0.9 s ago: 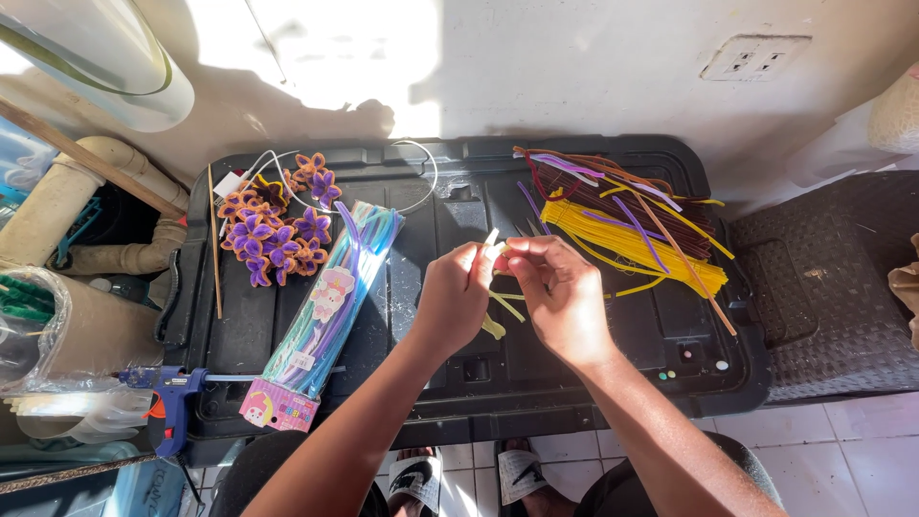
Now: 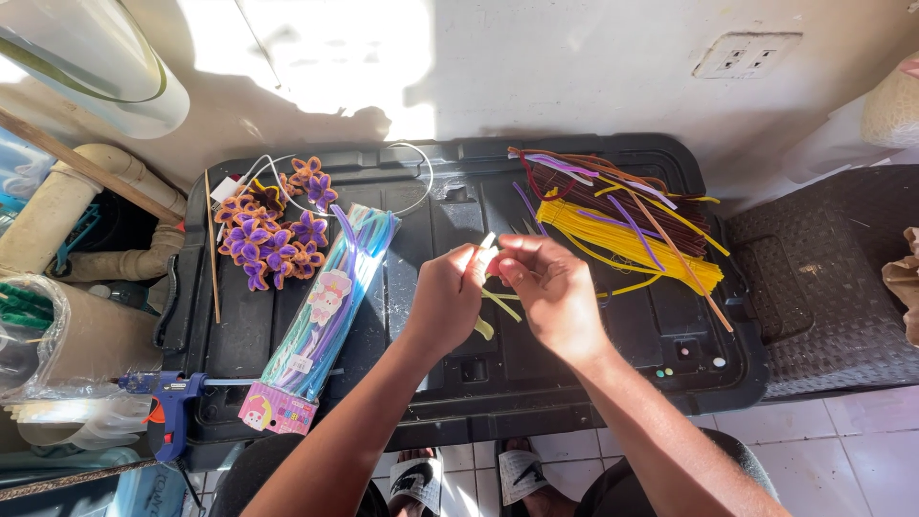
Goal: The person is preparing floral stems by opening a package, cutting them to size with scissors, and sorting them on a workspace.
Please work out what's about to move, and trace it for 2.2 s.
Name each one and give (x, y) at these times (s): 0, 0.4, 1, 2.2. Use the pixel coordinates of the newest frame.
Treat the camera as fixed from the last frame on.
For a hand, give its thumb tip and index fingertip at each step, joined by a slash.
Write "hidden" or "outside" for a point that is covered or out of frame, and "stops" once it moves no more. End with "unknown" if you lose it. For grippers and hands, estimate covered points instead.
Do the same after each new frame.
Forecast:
pale green bent pipe cleaners: (487, 284) (487, 296) (485, 301) (482, 307)
left hand: (471, 261)/(488, 262) (487, 264)/(507, 285) (494, 265)/(518, 275) (498, 294)/(518, 316)
right hand: (501, 266)/(495, 243) (512, 261)/(510, 258) (512, 264)/(507, 268) (506, 291)/(502, 297)

